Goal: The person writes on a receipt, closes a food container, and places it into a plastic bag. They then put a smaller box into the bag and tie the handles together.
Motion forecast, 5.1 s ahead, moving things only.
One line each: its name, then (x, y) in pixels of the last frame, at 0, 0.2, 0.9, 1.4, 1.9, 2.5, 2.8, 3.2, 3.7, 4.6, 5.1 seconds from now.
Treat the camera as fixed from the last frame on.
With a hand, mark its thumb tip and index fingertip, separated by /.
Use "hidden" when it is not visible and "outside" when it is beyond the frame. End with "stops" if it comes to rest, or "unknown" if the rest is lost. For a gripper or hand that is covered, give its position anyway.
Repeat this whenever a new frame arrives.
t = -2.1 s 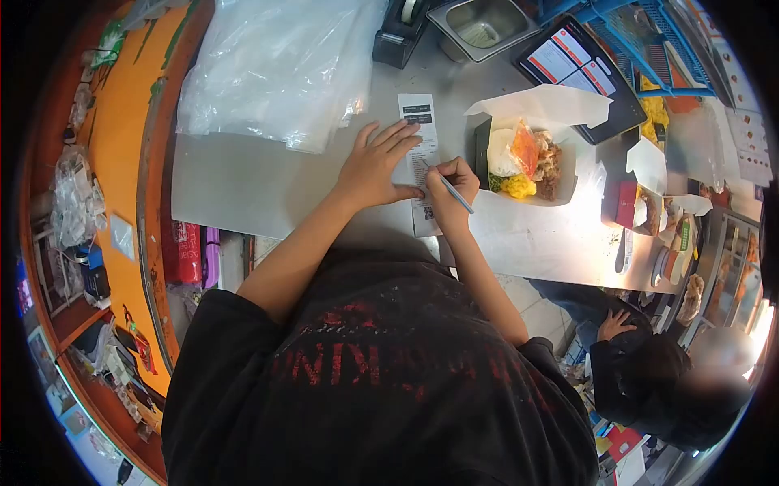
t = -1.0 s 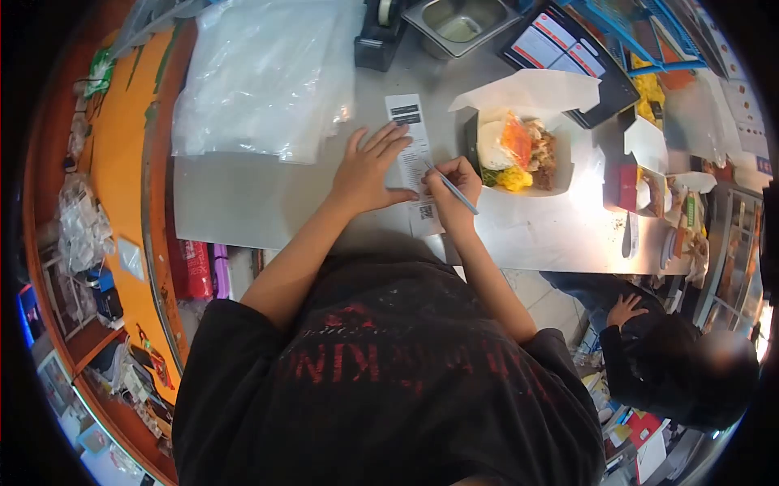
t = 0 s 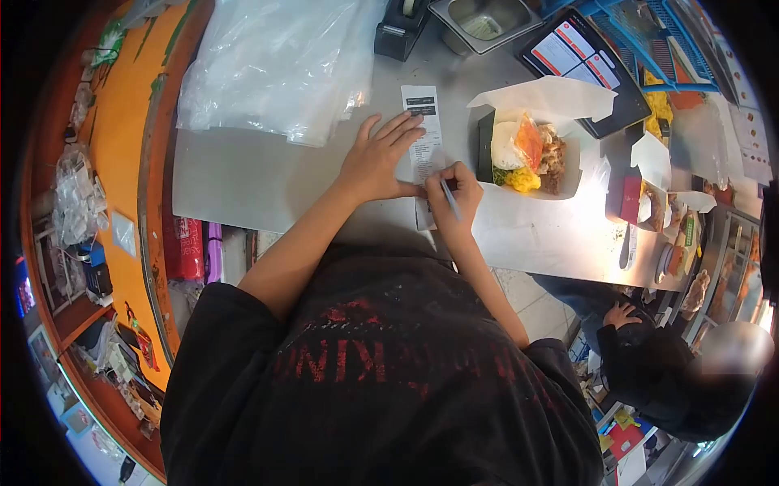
gray pen: (448, 197) (460, 200) (462, 206) (458, 205) hidden hidden hidden hidden hidden hidden hidden
red cardboard food box: (531, 154) (531, 154) (531, 154) (531, 154) (531, 154) (529, 150) (517, 168) (514, 163) (517, 166) (533, 175) (534, 177)
right hand: (438, 174)/(443, 181) (436, 177)/(442, 185) (435, 185)/(442, 191) (435, 182)/(441, 190) (458, 185)/(465, 159) (573, 184)/(557, 178) (582, 174)/(582, 174) (567, 161)/(564, 158) (554, 182)/(555, 183) (596, 163)/(594, 163) (592, 195)/(589, 186)

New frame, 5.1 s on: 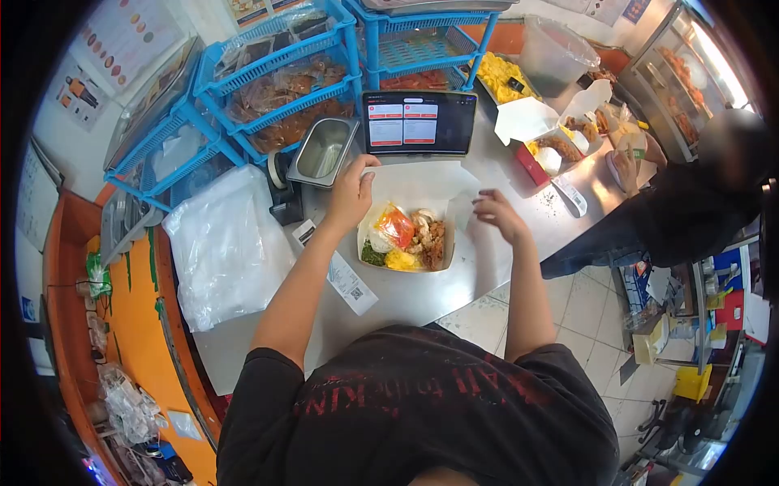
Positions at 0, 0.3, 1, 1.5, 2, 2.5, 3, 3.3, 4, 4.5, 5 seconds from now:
red cardboard food box: (407, 236) (406, 239) (400, 241) (404, 241) (391, 243) (397, 243) (391, 247) (390, 252) stops
left hand: (370, 174)/(374, 164) (368, 183)/(373, 174) (360, 199)/(365, 193) (367, 271)/(368, 221) (358, 237)/(364, 222) (363, 205)/(369, 198) (360, 181)/(365, 175) (351, 195)/(350, 198) (363, 221)/(371, 209) (417, 305)/(437, 277) (419, 296)/(428, 274)
right hand: (477, 201)/(478, 195) (453, 208)/(456, 203) (449, 231)/(451, 235) (460, 230)/(456, 224) (441, 230)/(448, 235) (442, 198)/(447, 179) (449, 192)/(444, 184) (441, 194)/(434, 191) (436, 221)/(433, 209) (452, 211)/(441, 198) (447, 237)/(447, 232)

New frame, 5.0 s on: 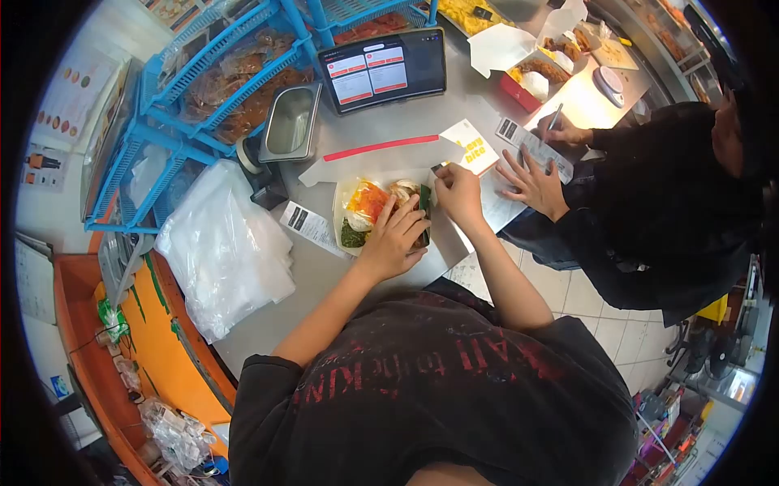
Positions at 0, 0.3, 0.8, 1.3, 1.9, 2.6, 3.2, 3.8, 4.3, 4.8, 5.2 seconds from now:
red cardboard food box: (382, 213) (381, 213) (382, 211) (377, 216) (382, 218) (375, 221) (377, 218) (327, 272) (299, 298) (294, 293) (295, 289)
left hand: (423, 251)/(428, 226) (424, 245)/(428, 212) (424, 245)/(433, 198) (410, 297)/(425, 268) (341, 212)/(327, 213) (343, 243)/(331, 217) (360, 268)/(347, 239) (312, 325)/(283, 280) (298, 332)/(263, 302) (302, 330)/(281, 309) (304, 322)/(298, 321)
right hand: (440, 182)/(440, 176) (432, 189)/(432, 184) (465, 124)/(460, 138) (417, 211)/(422, 199) (418, 223)/(436, 207) (419, 252)/(425, 213) (425, 247)/(422, 218) (384, 240)/(390, 213) (255, 172)/(264, 176) (263, 200)/(272, 197) (311, 262)/(317, 266)

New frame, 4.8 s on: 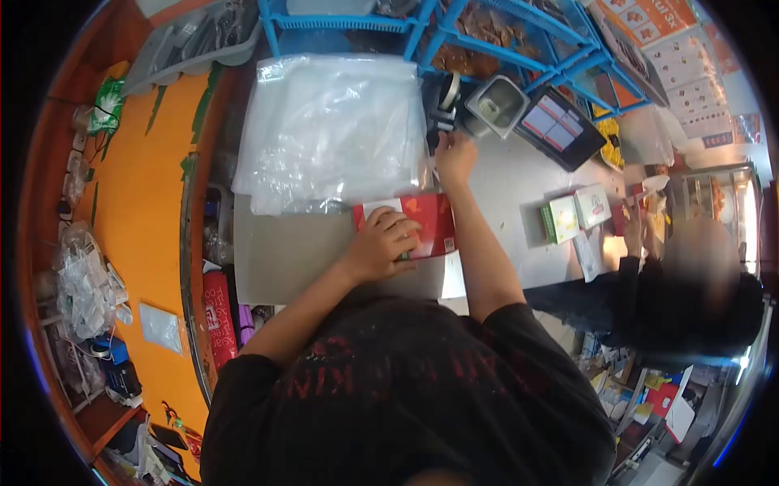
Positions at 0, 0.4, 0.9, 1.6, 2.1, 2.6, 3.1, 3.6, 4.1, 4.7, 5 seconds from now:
long paper receipt: (462, 187) (462, 187) (462, 187) (479, 211) (485, 215) stops
red cardboard food box: (407, 227) (405, 224) (405, 224) (396, 221) (350, 242) (355, 248) stops
small white box with yellow lettering: (560, 220) (560, 220) (560, 220) (560, 220) (550, 216) (540, 219) (377, 186) (284, 212) (373, 159) (373, 250) (383, 267)
left hand: (413, 268)/(411, 235) (417, 262)/(413, 258) (419, 262)/(420, 252) (425, 254)/(431, 226) (448, 294)/(460, 207) (533, 256)/(546, 207) (389, 219)/(365, 186) (288, 232)/(252, 205) (369, 166)/(352, 136) (328, 262)/(322, 205) (337, 280)/(333, 226)
right hand: (441, 133)/(448, 138) (480, 219)/(473, 224) (429, 259)/(473, 232) (490, 254)/(500, 240) (554, 230)/(575, 232) (549, 229)/(553, 226) (453, 125)/(454, 120) (441, 135)/(440, 140) (449, 179)/(430, 192) (359, 255)/(368, 258) (357, 279)/(363, 270)

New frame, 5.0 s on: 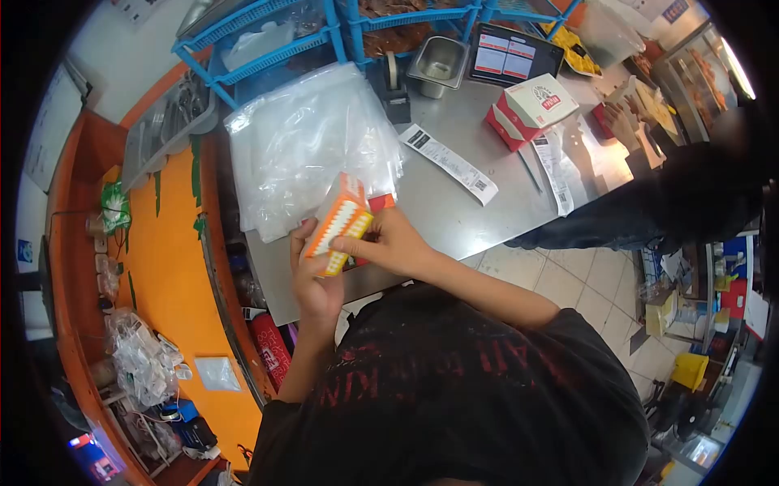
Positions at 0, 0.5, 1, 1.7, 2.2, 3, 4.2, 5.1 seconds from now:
red cardboard food box: (380, 209) (380, 209) (390, 219) (411, 217) stops
small white box with yellow lettering: (340, 225) (418, 201) stops
clear plastic bag: hidden hidden hidden (309, 158) (314, 47) (414, 182) (347, 272) (488, 408)
left hand: (324, 260)/(310, 217) (339, 266)/(304, 218) (360, 246)/(333, 213) (314, 157)/(283, 127) (282, 118)/(247, 91) (367, 176)/(370, 192) (266, 291)/(269, 317) (391, 438)/(398, 438)
right hand: (340, 253)/(352, 247) (418, 228)/(418, 211) (399, 125)/(414, 109) (311, 129)/(315, 125) outside (469, 163)/(440, 155) (416, 274)/(432, 281) (598, 402)/(581, 415)

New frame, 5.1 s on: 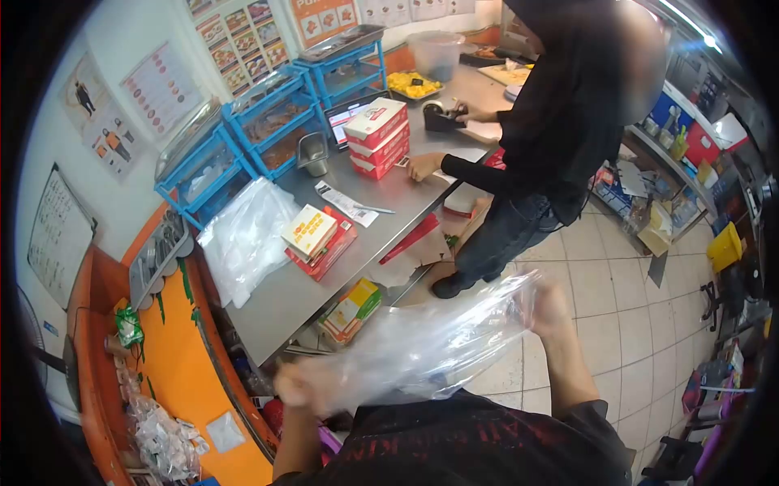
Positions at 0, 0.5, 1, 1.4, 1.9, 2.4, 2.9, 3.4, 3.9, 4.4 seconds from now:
red cardboard food box: (324, 247) (324, 247) (324, 247) (324, 247) (324, 247) (324, 247) (328, 250) (315, 229) (326, 244) (316, 254)
small white box with yellow lettering: (309, 232) (309, 232) (309, 232) (309, 232) (309, 232) (309, 232) (317, 237) (292, 199) (321, 191) (312, 234)
clear plastic bag: (414, 346) (338, 312) (261, 292) (260, 278) (270, 310) (274, 312) (267, 317) stops
left hand: (312, 378)/(328, 387) (244, 315)/(255, 311) (219, 288)/(223, 278) (227, 278)/(231, 276) (236, 323)/(228, 326) (275, 320)/(256, 290) (301, 248)/(296, 257) (301, 235)/(288, 244) (302, 244)/(288, 258) (295, 234)/(298, 248)
right hand: (522, 279)/(511, 302) (421, 276)/(425, 286) (255, 213)/(241, 240) (258, 256)/(263, 230) (287, 289)/(282, 281) (277, 288)/(269, 281) (329, 206)/(345, 210) (310, 217)/(323, 193) (330, 204)/(324, 172) (306, 240)/(320, 193)

